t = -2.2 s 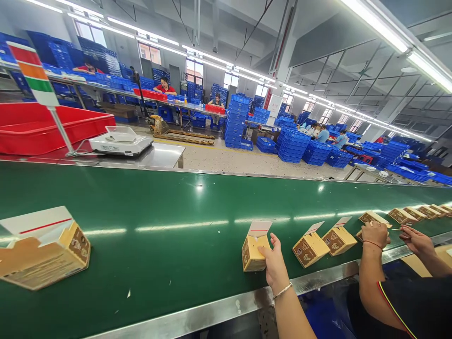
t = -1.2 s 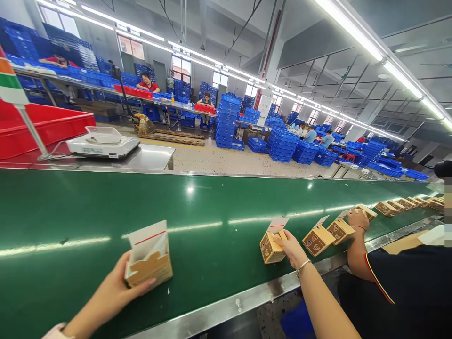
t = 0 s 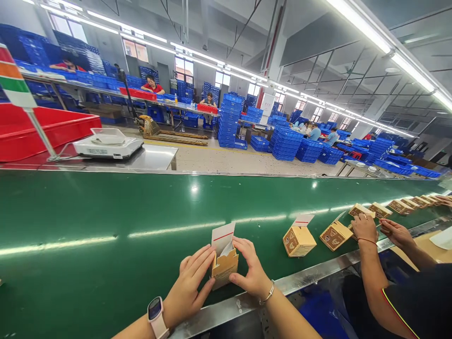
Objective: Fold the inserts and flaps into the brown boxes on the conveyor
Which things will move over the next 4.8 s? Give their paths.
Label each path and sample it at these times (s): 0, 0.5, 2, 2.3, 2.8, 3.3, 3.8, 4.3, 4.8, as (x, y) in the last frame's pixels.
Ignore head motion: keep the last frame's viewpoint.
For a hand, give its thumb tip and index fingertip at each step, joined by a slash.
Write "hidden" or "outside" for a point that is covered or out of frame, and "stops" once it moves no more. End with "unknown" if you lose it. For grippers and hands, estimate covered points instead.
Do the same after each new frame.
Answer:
brown cardboard box: (225, 262) (242, 250) (309, 233) stops
brown cardboard box: hidden (25, 277) (125, 260) (183, 267) (203, 261) (223, 254) (241, 254) (309, 240) (309, 240)
left hand: (209, 277)/(217, 255) (226, 266)/(238, 257) (147, 265)/(112, 262) (193, 285)/(175, 261) (200, 278)/(203, 255) (223, 258)/(230, 255) (237, 271)/(241, 253) (171, 298)/(175, 287) unknown
right hand: (229, 281)/(231, 246) (241, 258)/(230, 250) (194, 305)/(200, 271) (192, 290)/(197, 256) (205, 282)/(206, 255) (226, 263)/(223, 268) (241, 251)/(247, 240) (247, 280)/(259, 263) (211, 319)/(212, 302)

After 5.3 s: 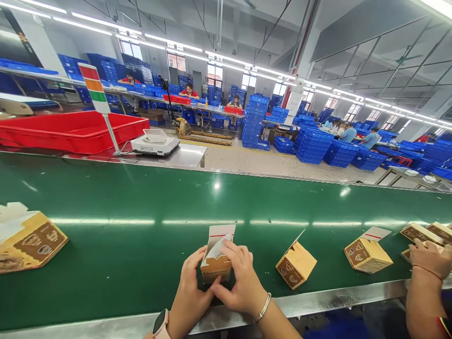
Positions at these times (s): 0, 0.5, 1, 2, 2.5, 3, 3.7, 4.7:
brown cardboard box: (217, 261) (239, 252) (258, 253) (278, 260) (289, 258) (374, 252) stops
brown cardboard box: (28, 242) (28, 242) (28, 242) (28, 242) (28, 242) (156, 241) (218, 257) (250, 254)
left hand: (215, 272)/(205, 253) (219, 271)/(228, 251) (244, 260)/(255, 256) (265, 249)/(260, 239) unknown
right hand: (215, 289)/(219, 250) (226, 293)/(220, 276) (249, 276)/(246, 282) (276, 256)/(275, 243) (291, 245)/(289, 241) (224, 302)/(222, 284) (227, 284)/(226, 242) (252, 247)/(252, 247)

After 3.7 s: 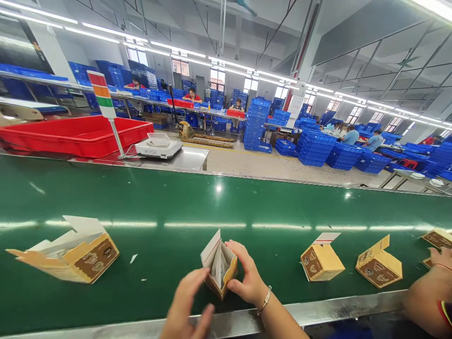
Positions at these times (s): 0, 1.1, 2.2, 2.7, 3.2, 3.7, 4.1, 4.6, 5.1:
brown cardboard box: (220, 266) (252, 261) (279, 257) (295, 259) (341, 245) stops
brown cardboard box: (74, 256) (74, 256) (74, 256) (74, 256) (74, 256) (212, 253) (227, 251) (241, 253) (256, 248)
left hand: (204, 296)/(205, 271) (241, 255)/(234, 239) unknown
right hand: (229, 290)/(227, 246) (254, 252)/(254, 252) (275, 256)/(279, 244) (288, 264)/(287, 252) (304, 264)/(307, 254) (205, 284)/(210, 245) (222, 253)/(224, 258) (244, 242)/(250, 235) (269, 246)/(279, 239)

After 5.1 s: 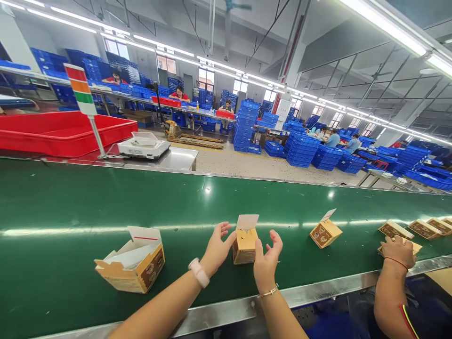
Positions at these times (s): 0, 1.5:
brown cardboard box: (134, 264) (196, 254)
left hand: (237, 232)/(229, 227) (190, 250)/(186, 244)
right hand: (258, 239)/(267, 233) (202, 254)/(208, 246)

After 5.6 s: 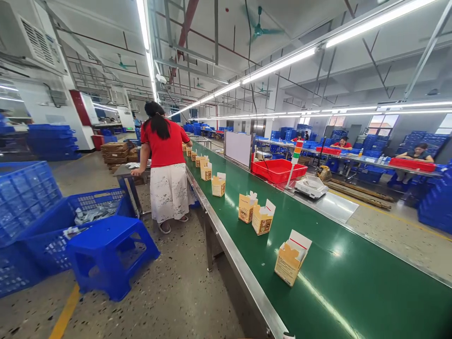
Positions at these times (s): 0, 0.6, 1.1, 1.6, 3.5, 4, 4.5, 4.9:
brown cardboard box: (291, 260) (291, 260) (343, 329) outside hidden hidden hidden hidden
brown cardboard box: (263, 218) (263, 218) (263, 218) (263, 218) (263, 218) outside outside outside

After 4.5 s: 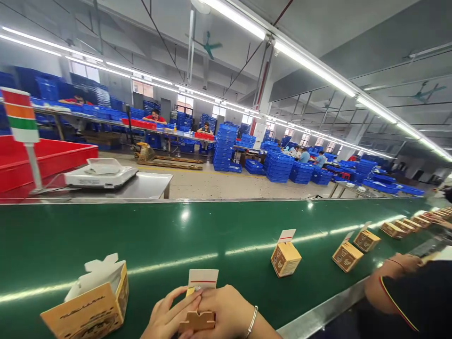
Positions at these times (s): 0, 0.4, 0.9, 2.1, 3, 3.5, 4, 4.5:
brown cardboard box: (199, 311) (215, 302) (232, 291) (286, 273) stops
brown cardboard box: (92, 306) (92, 306) (92, 306) (185, 279) (217, 273) (230, 274) (240, 273) (271, 258)
left hand: (188, 328)/(200, 298) (200, 316)/(214, 289) (222, 293)/(222, 279) (175, 300)/(157, 273) (212, 281)/(218, 278) (223, 267)/(217, 254) (239, 264)/(232, 255) outside/(42, 333)
right hand: outside/(181, 326) outside/(215, 281) (235, 291)/(239, 279) (211, 263)/(220, 247) (217, 277)/(217, 262) (232, 264)/(232, 259) (242, 260)/(245, 254) (171, 321)/(174, 283)

